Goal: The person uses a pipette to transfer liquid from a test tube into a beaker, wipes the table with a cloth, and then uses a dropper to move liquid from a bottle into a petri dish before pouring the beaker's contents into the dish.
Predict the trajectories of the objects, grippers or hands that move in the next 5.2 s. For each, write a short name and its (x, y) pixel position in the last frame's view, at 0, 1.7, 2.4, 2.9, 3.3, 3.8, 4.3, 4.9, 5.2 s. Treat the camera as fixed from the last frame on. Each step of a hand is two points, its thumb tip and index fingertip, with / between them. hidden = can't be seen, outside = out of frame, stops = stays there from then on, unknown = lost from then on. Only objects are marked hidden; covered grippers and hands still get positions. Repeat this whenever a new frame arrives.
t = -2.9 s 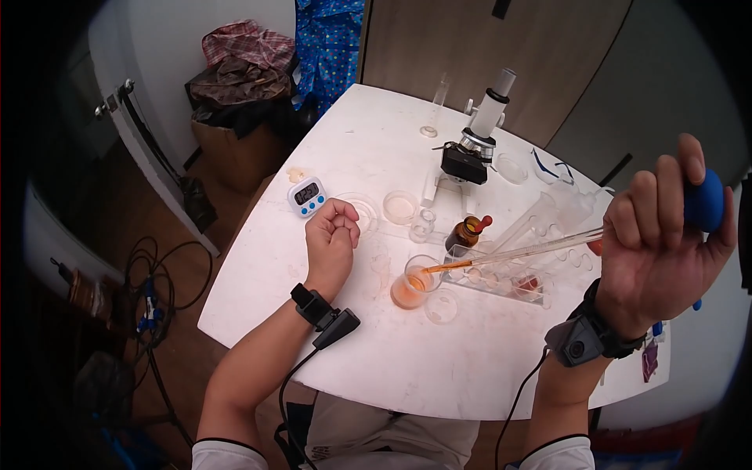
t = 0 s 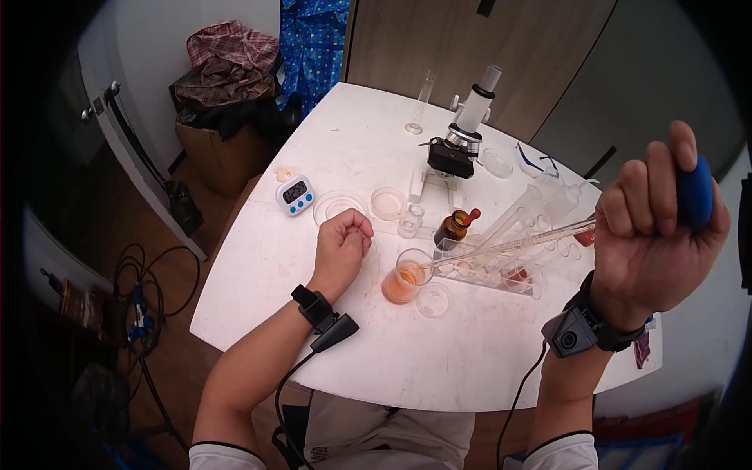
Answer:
long glass pipette with blue bulb: (570, 229) (584, 244) (578, 236) (582, 237) (589, 243) (647, 250) (689, 268) (681, 266) (672, 253)
left hand: (358, 238)/(369, 238) (357, 237)/(370, 237) (357, 239)/(369, 238) (357, 239)/(370, 238) (357, 239)/(370, 239) (353, 232)/(363, 232) (347, 224)/(357, 225) (357, 208)/(358, 236) (361, 209)/(355, 243)
right hand: (714, 186)/(687, 163) (728, 218)/(714, 188) (734, 196)/(701, 175) (740, 195)/(707, 170) unknown

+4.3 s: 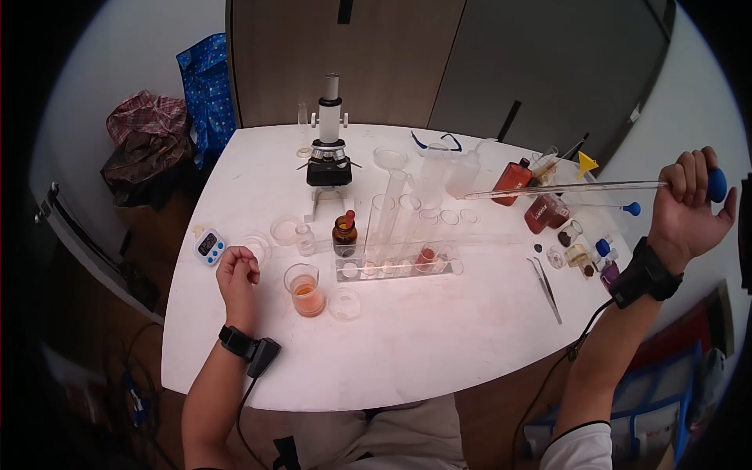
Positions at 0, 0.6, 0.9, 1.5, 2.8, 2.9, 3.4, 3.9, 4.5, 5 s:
long glass pipette with blue bulb: (605, 186) (596, 187) (571, 177) (505, 160) (482, 178) stops
left hand: (245, 259)/(251, 258) (244, 244)/(253, 267) (247, 244)/(252, 273) (249, 265)/(255, 262) (252, 262)/(255, 260) (253, 261)/(258, 260) (250, 256)/(256, 259) (252, 251)/(258, 261) (282, 290)/(279, 246) (319, 313)/(297, 250)
right hand: (727, 187)/(708, 162) (707, 172)/(685, 155) (684, 135)/(657, 125) (569, 74)/(539, 82) (619, 168)/(587, 153) (627, 212)/(603, 196) (550, 316)/(555, 306) (554, 312)/(549, 314) (553, 312)/(546, 321) (551, 313)/(545, 321)

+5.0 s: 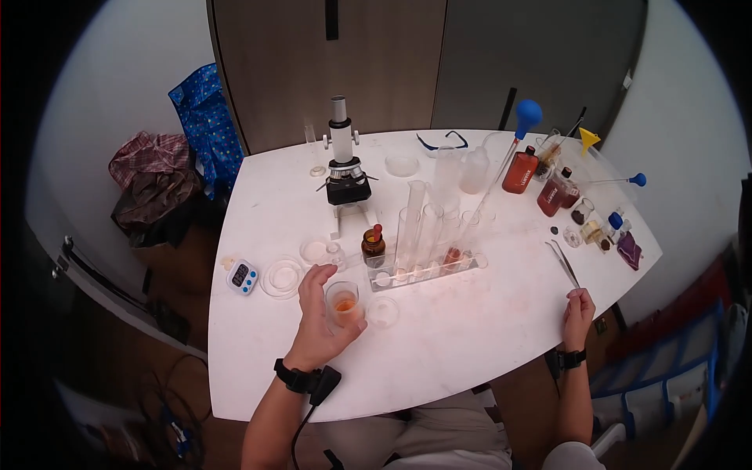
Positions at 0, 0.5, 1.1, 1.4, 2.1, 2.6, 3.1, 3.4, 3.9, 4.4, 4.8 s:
glass beaker of orange liquid: (344, 304) (344, 304) (344, 304) (344, 304) (339, 303) (333, 301) (321, 295) stops
amber glass bottle: (374, 248) (374, 248) (374, 248) (374, 248) (374, 248) (374, 248) (374, 248) (374, 248) (370, 253) (361, 242) (348, 240)
left hand: (364, 325)/(333, 270) (360, 323)/(327, 268) (360, 323)/(338, 281) (355, 318)/(340, 290) (344, 317)/(336, 288) (339, 311)/(326, 284) (325, 307)/(308, 280) stops
right hand: (574, 292)/(569, 301) (568, 294)/(565, 300) (602, 177)/(604, 180) (583, 266)/(593, 258) (576, 278)/(580, 277) (569, 263)/(575, 256) (367, 272)/(361, 251) (358, 234)/(354, 230) (369, 235)/(369, 233) (358, 232)/(357, 227) (348, 225)/(349, 216)

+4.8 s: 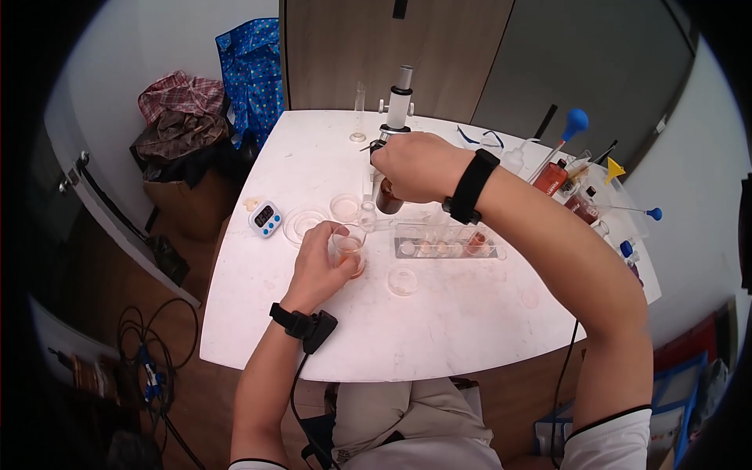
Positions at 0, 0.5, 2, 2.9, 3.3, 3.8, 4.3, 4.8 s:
amber glass bottle: (390, 197) (457, 255) (454, 284) (438, 289) (431, 290) (427, 291) (383, 289) (318, 293)
glass dropper with red bulb: hidden (476, 234) (487, 270) (492, 278) (483, 271) (469, 268) (401, 273) (322, 276)
left hand: (351, 260)/(342, 235) (352, 258)/(344, 237) (461, 302)/(456, 267) (442, 297)/(448, 262) (444, 300)/(440, 270) (439, 302)/(431, 273) (390, 307)/(377, 273) (332, 314)/(311, 283)
right hand: (399, 180)/(402, 173) (475, 243)/(470, 226) (484, 287)/(485, 251) (496, 289)/(503, 273) (493, 281)/(501, 266) (477, 275)/(482, 264) (449, 248)/(451, 224) (376, 219)/(381, 203)

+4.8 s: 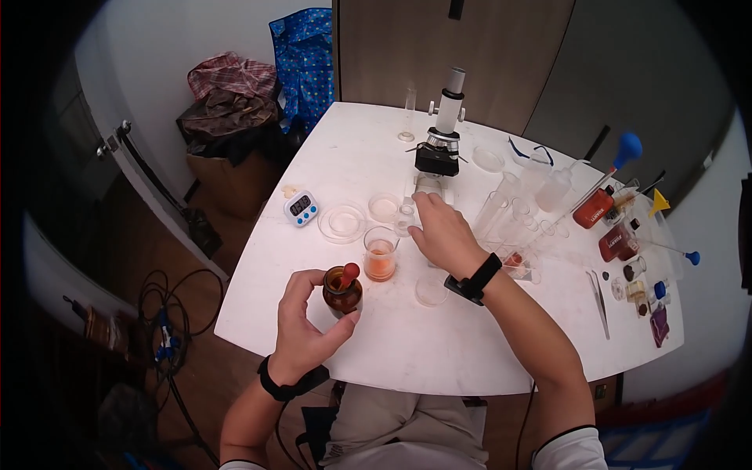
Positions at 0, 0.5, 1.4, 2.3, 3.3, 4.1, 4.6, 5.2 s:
amber glass bottle: (342, 291) (339, 297) (387, 304) (418, 312) (436, 314) (446, 303) (454, 293) (430, 201)
glass dropper with red bulb: (347, 277) (343, 283) (394, 304) (432, 312) (477, 319) (514, 282) (510, 273) (508, 277)
small clear glass bottle: (404, 219) (404, 219) (480, 286) (472, 285) stops
left hand: (350, 316)/(334, 283) (345, 321)/(330, 283) (387, 326)/(381, 290) (413, 332)/(412, 294) (424, 331)/(436, 295) (447, 321)/(445, 287) (452, 313)/(454, 278) (432, 221)/(424, 183)
right hand: (412, 225)/(420, 209) (403, 219)/(410, 210) (489, 292)/(490, 275) (471, 332)/(472, 289) (495, 328)/(495, 310) (541, 280)/(543, 269) (545, 269)/(542, 261) (543, 273)/(536, 271)

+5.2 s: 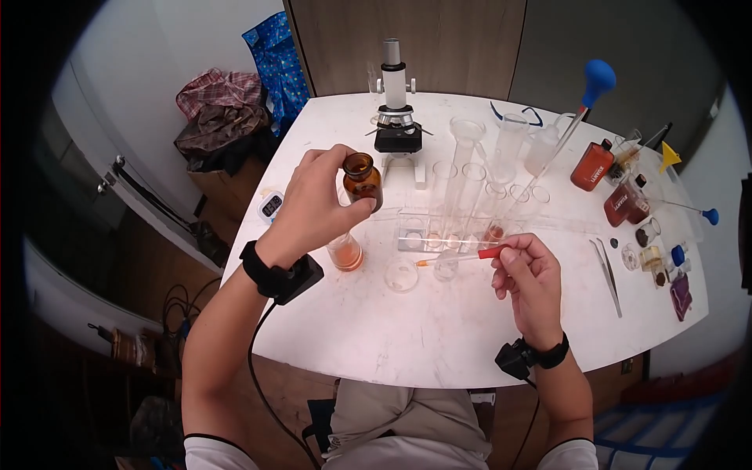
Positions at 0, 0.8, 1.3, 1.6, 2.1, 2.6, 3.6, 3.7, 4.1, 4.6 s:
amber glass bottle: (363, 183) (373, 216) (378, 231) stops
glass dropper with red bulb: (466, 256) (465, 266) (468, 267) (466, 268) (468, 263) (475, 270) (439, 254) (439, 259) (446, 265) (450, 273)
left hand: (368, 204)/(356, 165) (372, 225)/(362, 202) (377, 241)/(364, 214) (374, 247)/(362, 218) (359, 237)/(346, 197) (398, 301)/(394, 253) (406, 294)/(400, 251) (405, 296)/(399, 254) (401, 305)/(394, 262) (306, 264)/(304, 270)
right hand: (509, 249)/(502, 247) (506, 260)/(502, 254) (508, 261)/(504, 255) (506, 262)/(502, 256) (508, 256)/(502, 254) (513, 262)/(508, 260) (475, 254)/(472, 252) (474, 256)/(471, 255) (482, 260)/(477, 259) (483, 273)/(487, 261)

